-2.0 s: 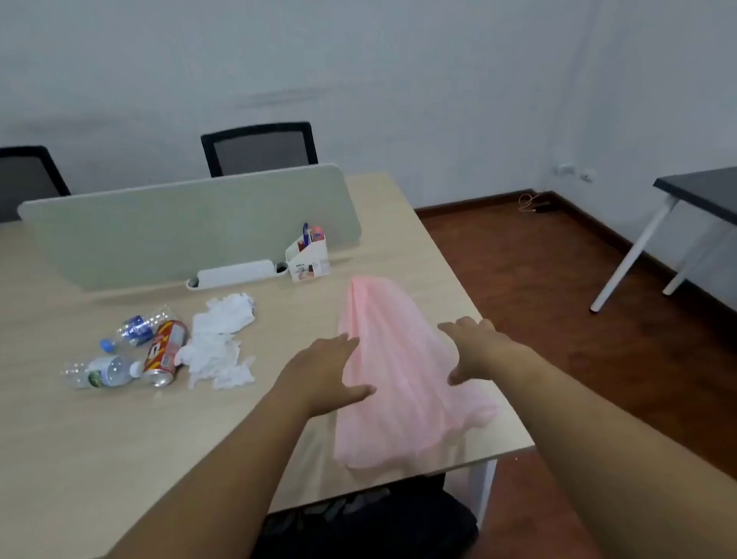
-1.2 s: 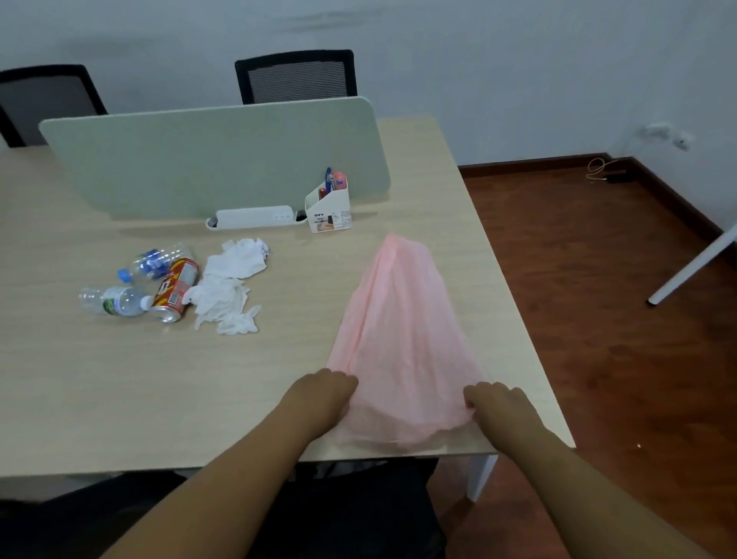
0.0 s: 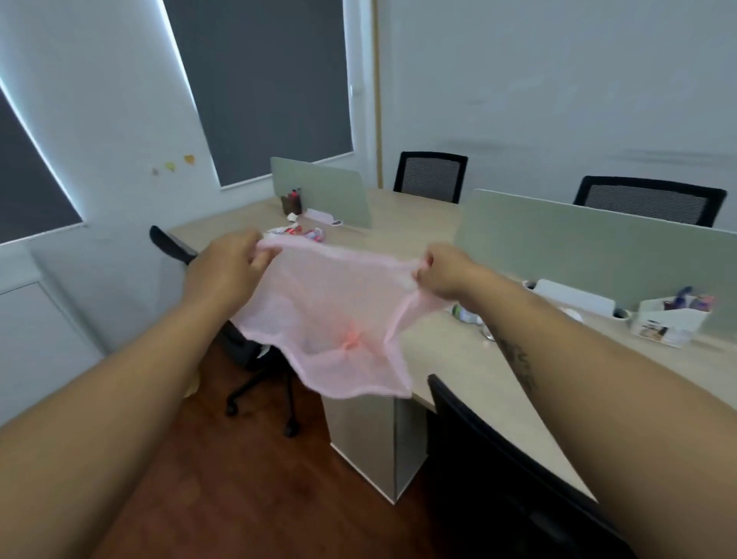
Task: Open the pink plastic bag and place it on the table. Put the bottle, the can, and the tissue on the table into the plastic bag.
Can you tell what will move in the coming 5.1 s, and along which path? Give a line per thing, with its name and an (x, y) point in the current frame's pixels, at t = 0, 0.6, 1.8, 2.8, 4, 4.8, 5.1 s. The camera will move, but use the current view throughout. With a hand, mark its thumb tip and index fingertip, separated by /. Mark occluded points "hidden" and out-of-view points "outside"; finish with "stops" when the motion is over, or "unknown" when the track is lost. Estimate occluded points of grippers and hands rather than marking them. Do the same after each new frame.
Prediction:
pink plastic bag: (340, 317) (267, 390) (311, 207) (362, 213) (407, 247) (417, 243) (413, 241)
clear bottle with green label and white cap: (466, 313) (466, 313) (466, 313) (466, 313) (461, 306) (465, 270) (404, 255)
left hand: (270, 244)/(253, 260) (247, 321)/(239, 328) (270, 191)/(275, 204) (339, 167)/(336, 181) (396, 220)/(389, 227) (419, 218)/(412, 224) (417, 223)/(409, 229)
right hand: (416, 265)/(421, 268) (361, 309)/(350, 321) (379, 218)/(373, 228) (426, 200)/(421, 212) (457, 309)/(477, 297) (456, 288)/(483, 279) (435, 273)/(455, 276)

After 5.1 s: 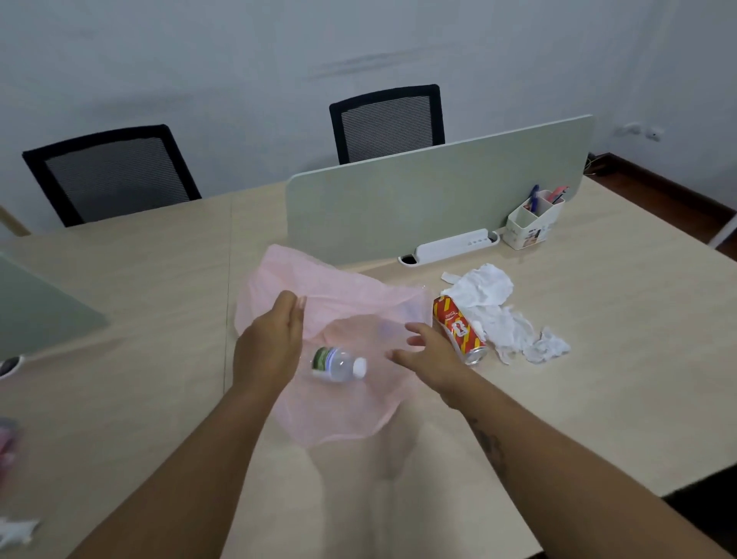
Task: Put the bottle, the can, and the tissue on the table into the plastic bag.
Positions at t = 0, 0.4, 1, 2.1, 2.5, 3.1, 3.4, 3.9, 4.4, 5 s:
pink plastic bag: (332, 340) (346, 339) (319, 327) (340, 337) (342, 332) (332, 328) (324, 334) (346, 326) (354, 316) (301, 325)
red and yellow can: (458, 328) (449, 325) (379, 339) (333, 341) stops
clear bottle with blue label and blue cap: (411, 302) (411, 302) (411, 302) (411, 319) (410, 324) (357, 334) hidden hidden hidden hidden
large white tissue bunch: (489, 305) (489, 305) (489, 305) (489, 305) (489, 305) (489, 305) (489, 305) (481, 298) (446, 333) (372, 312)
left hand: (300, 300)/(290, 319) (309, 311)/(302, 329) (295, 268)/(294, 290) (285, 295)/(280, 319) (281, 300)/(281, 320) (301, 259)/(295, 283) (304, 277)/(295, 301) (349, 273)/(344, 293) (349, 256)/(344, 272) (296, 243)/(294, 265)
right hand: (386, 353)/(400, 329) (449, 358)/(470, 338) (399, 369)/(407, 333) (431, 298)/(428, 298) (410, 319)/(404, 300) (360, 351)/(373, 325) (392, 360)/(399, 349) (459, 330)/(495, 289) (431, 299)/(433, 306) (353, 276)/(345, 284)

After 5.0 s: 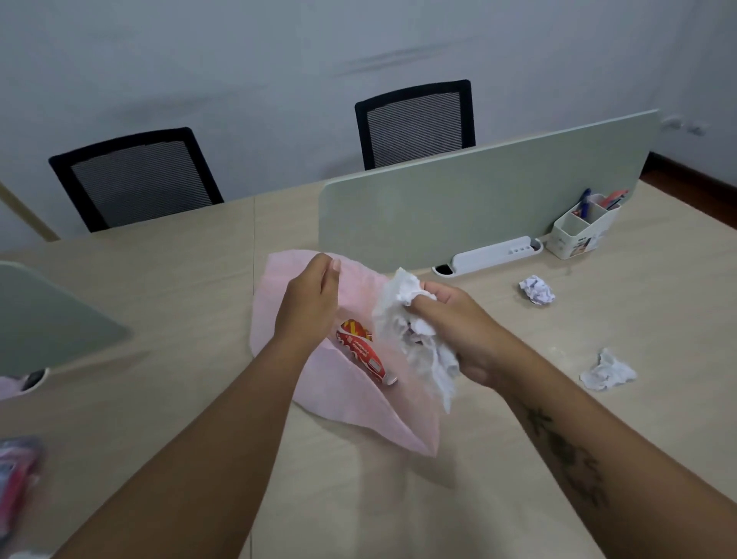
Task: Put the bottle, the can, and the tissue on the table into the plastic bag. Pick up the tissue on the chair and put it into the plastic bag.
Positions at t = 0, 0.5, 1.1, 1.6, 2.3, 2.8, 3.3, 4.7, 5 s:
pink plastic bag: (340, 352) (343, 353) (387, 340) (401, 326) (378, 330) (264, 348) (385, 387) (460, 457) (488, 476)
large white tissue bunch: (415, 334) (377, 346) (360, 376) (360, 376) (360, 376) (360, 376) (360, 376) hidden hidden
left hand: (334, 260)/(331, 284) (309, 273)/(313, 294) (394, 267)/(392, 285) (391, 261)/(394, 273) (325, 246)/(330, 265) (155, 274)/(156, 300) (365, 327)/(354, 353) (592, 446)/(570, 460) (646, 477)/(618, 488)
right hand: (402, 300)/(392, 308) (368, 330)/(365, 331) (579, 382)/(593, 352) (536, 297)/(534, 285) (395, 335)/(390, 297) (382, 377)/(381, 385) (547, 388)/(543, 392) outside outside

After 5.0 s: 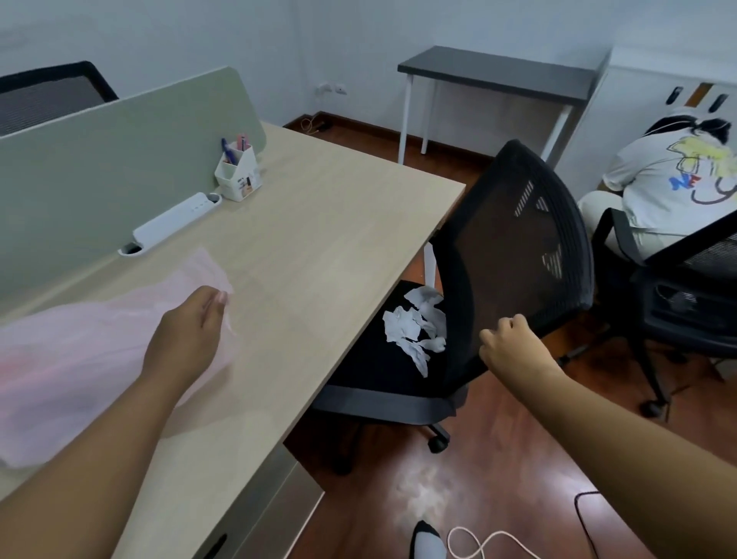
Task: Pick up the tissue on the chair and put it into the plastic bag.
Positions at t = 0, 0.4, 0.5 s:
pink plastic bag: (104, 357) (69, 374) (92, 367)
left hand: (223, 293)/(224, 313) (200, 298)/(204, 321) (211, 301)/(215, 324)
right hand: (502, 354)/(496, 349) (401, 358)/(395, 339) (400, 363)/(396, 335)

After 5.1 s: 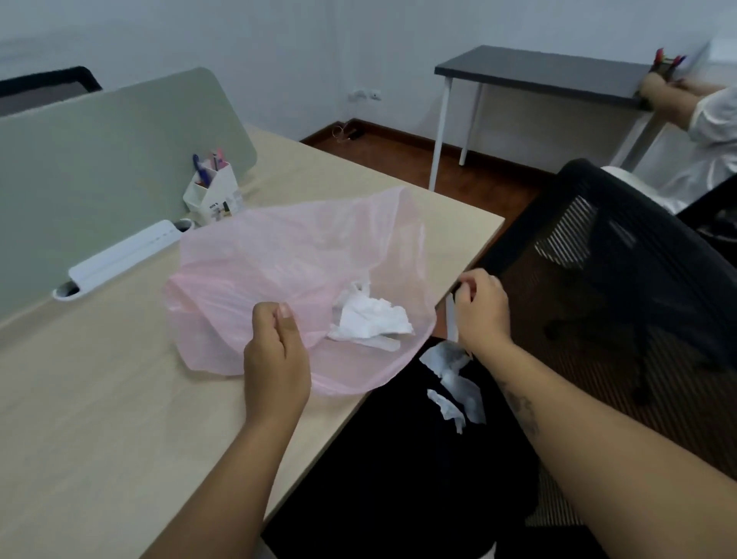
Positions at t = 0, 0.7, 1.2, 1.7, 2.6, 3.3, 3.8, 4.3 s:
pink plastic bag: (305, 288) (315, 319) (310, 316) (304, 290) hidden (321, 298) (321, 308) (299, 300)
torn white tissue scraps: (461, 400) (440, 398) (436, 409) (434, 276) hidden hidden hidden hidden
thin white tissue piece: (444, 358) (444, 358) (444, 358) (444, 358) hidden (441, 396) (452, 418) (430, 277)
left hand: (284, 305)/(290, 322) (308, 357)/(303, 370) (306, 355)/(305, 369) (282, 292)/(290, 308) unknown
right hand: (465, 284)/(457, 279) (440, 394)/(437, 368) (469, 386)/(440, 394) (424, 290)/(428, 280) unknown

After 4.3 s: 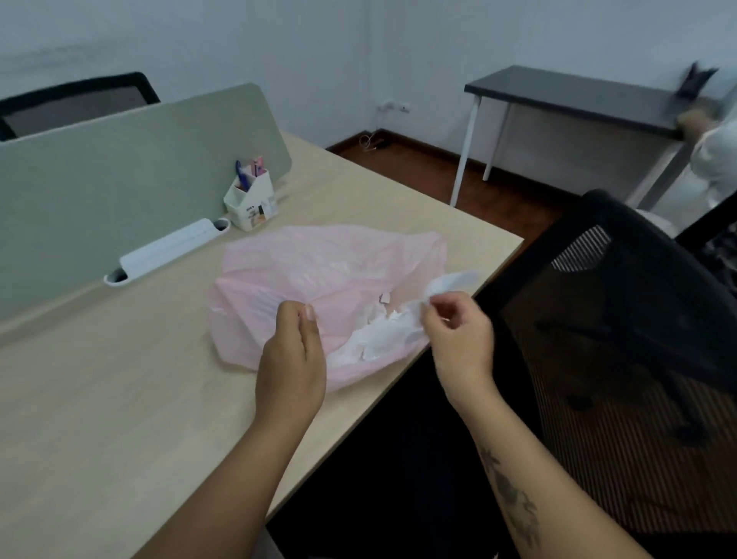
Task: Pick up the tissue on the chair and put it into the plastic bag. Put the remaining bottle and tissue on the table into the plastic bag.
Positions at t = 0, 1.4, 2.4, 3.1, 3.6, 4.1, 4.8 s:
pink plastic bag: (328, 300) (311, 319) (310, 319) (129, 302) outside outside outside
black mesh office chair: (553, 392) (515, 429) (432, 474) (432, 474) hidden hidden hidden
left hand: (309, 307)/(310, 327) (261, 290)/(264, 312) (204, 249)/(204, 275) outside unknown
right hand: (426, 307)/(425, 301) (643, 376)/(704, 347) (404, 310)/(434, 237) (171, 148)/(157, 153) outside unknown

